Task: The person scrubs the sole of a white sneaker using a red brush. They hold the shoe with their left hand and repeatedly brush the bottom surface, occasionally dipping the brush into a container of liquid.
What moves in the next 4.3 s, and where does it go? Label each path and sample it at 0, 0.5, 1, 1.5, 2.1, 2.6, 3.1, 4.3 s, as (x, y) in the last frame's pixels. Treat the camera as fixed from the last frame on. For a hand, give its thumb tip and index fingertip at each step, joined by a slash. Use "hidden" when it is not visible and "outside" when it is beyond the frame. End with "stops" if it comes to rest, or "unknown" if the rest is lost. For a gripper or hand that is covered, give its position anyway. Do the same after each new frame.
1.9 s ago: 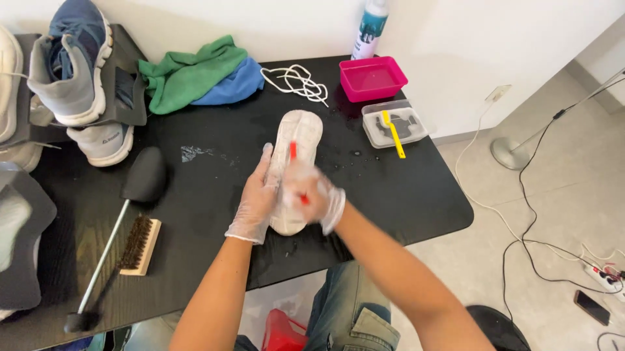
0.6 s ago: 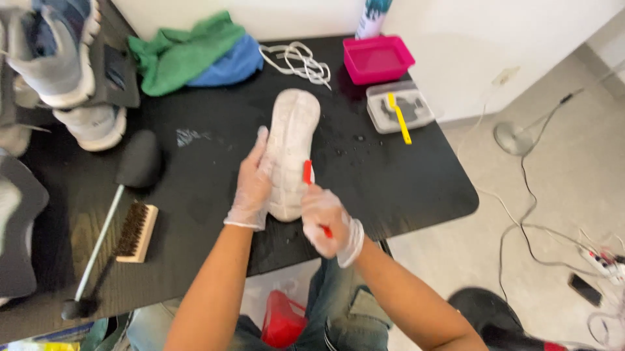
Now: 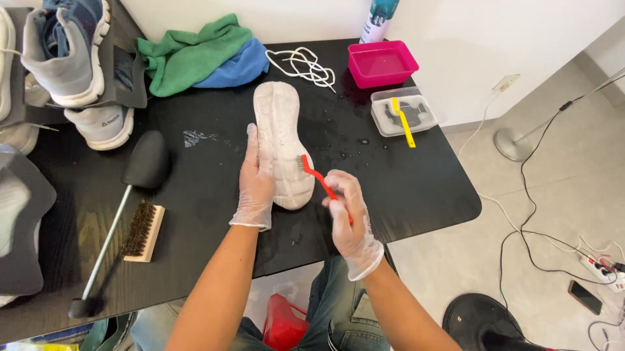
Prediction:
red brush: (325, 186) (311, 193) (316, 207) (309, 180) (311, 180) (312, 191) (315, 176) (314, 180)
left hand: (265, 149)/(253, 126) (265, 152)/(253, 127) (264, 150)/(253, 127) (266, 151)/(256, 125) (268, 148)/(259, 126) (261, 148)/(253, 125) (255, 139)/(267, 125) (259, 143)/(268, 134)
right hand: (335, 199)/(326, 184) (325, 214)/(314, 205) (323, 227)/(318, 201) (311, 200)/(308, 187) (316, 199)/(311, 184) (315, 202)/(315, 202) (316, 182)/(328, 192) (314, 187)/(326, 196)

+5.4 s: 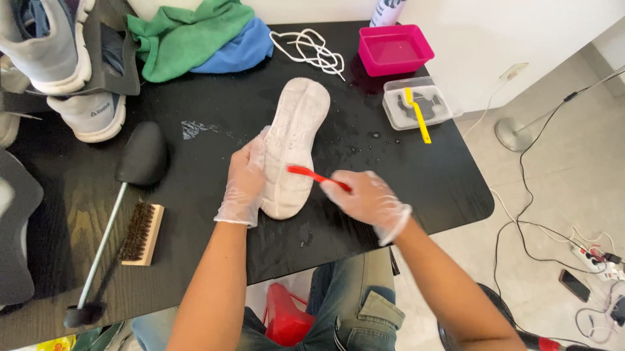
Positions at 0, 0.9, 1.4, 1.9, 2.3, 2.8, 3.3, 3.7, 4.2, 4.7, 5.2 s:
white sneaker: (293, 148) (293, 148) (291, 147) (291, 147) (293, 146) (294, 147) (294, 147) (294, 147) (295, 148) (294, 147) (278, 133)
red brush: (321, 179) (314, 179) (326, 185) (314, 177) (354, 172) (338, 179) (335, 180) (346, 181) (341, 183) (333, 210) (322, 184)
left hand: (260, 137)/(272, 132) (261, 138)/(272, 132) (259, 137)/(272, 132) (258, 137)/(269, 130) (260, 136)/(270, 130) (260, 138)/(270, 133) (259, 138)/(269, 131) (261, 138)/(271, 131) (261, 139)/(270, 132) (261, 139)/(268, 129) (258, 138)/(250, 125)
right hand: (323, 184)/(338, 197) (317, 185)/(333, 197) (326, 190)/(343, 204) (313, 180)/(325, 202) (360, 175)/(361, 197) (341, 186)/(339, 179) (336, 187)/(336, 182) (347, 189)/(347, 182) (346, 193)/(345, 185) (336, 225)/(332, 213) (323, 198)/(315, 194)

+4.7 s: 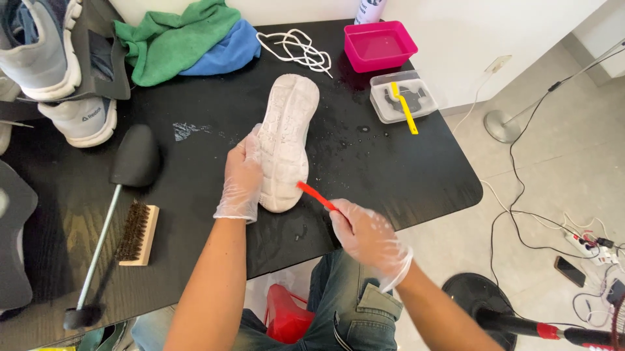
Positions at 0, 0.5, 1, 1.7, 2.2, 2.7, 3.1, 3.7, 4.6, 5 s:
white sneaker: (287, 143) (271, 130) (273, 131) (271, 134) (272, 135) (272, 135) (270, 134) (273, 138) (277, 138) (272, 134)
red brush: (327, 204) (315, 179) (314, 195) (289, 134) (296, 170) (293, 173) (276, 137) (295, 150) (300, 138) (307, 175)
left hand: (254, 136)/(261, 127) (251, 135)/(243, 124) (253, 138)/(244, 122) (260, 142)/(247, 123) (258, 137)/(247, 126) (258, 140)/(247, 128) (259, 139)/(249, 126) (259, 141)/(249, 128) (261, 141)/(252, 128) (256, 137)/(245, 127)
right hand: (331, 218)/(326, 206) (317, 191)/(309, 188) (321, 209)/(314, 188) (287, 151)/(288, 139) (300, 186)/(299, 181) (295, 195)/(298, 179) (279, 160)/(281, 138) (298, 171)/(297, 146) (301, 154)/(303, 133) (308, 192)/(305, 177)

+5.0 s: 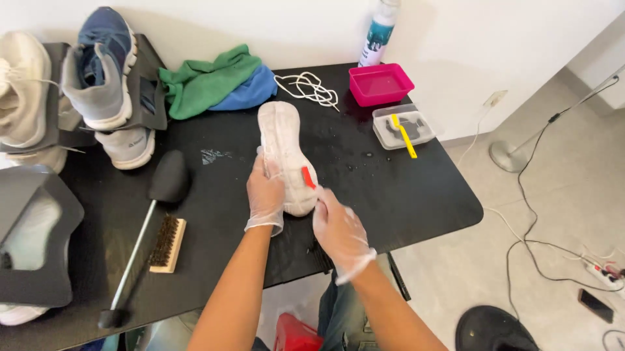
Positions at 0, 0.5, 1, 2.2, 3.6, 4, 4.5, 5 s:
red brush: (317, 192) (301, 152) (309, 160) (311, 192) (319, 203) (298, 158) (299, 161) (298, 166)
right hand: (319, 207)/(315, 194) (298, 162)/(298, 156) (313, 172)/(308, 165) (314, 212)/(313, 204) (325, 226)/(319, 208) (299, 174)/(296, 161) (302, 180)/(299, 171) (298, 185)/(295, 177)

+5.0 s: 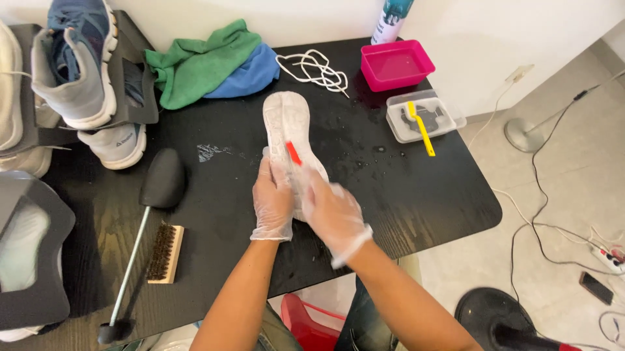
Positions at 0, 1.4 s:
red brush: (303, 169) (448, 120)
right hand: (302, 191)/(298, 179) (442, 123)/(446, 118)

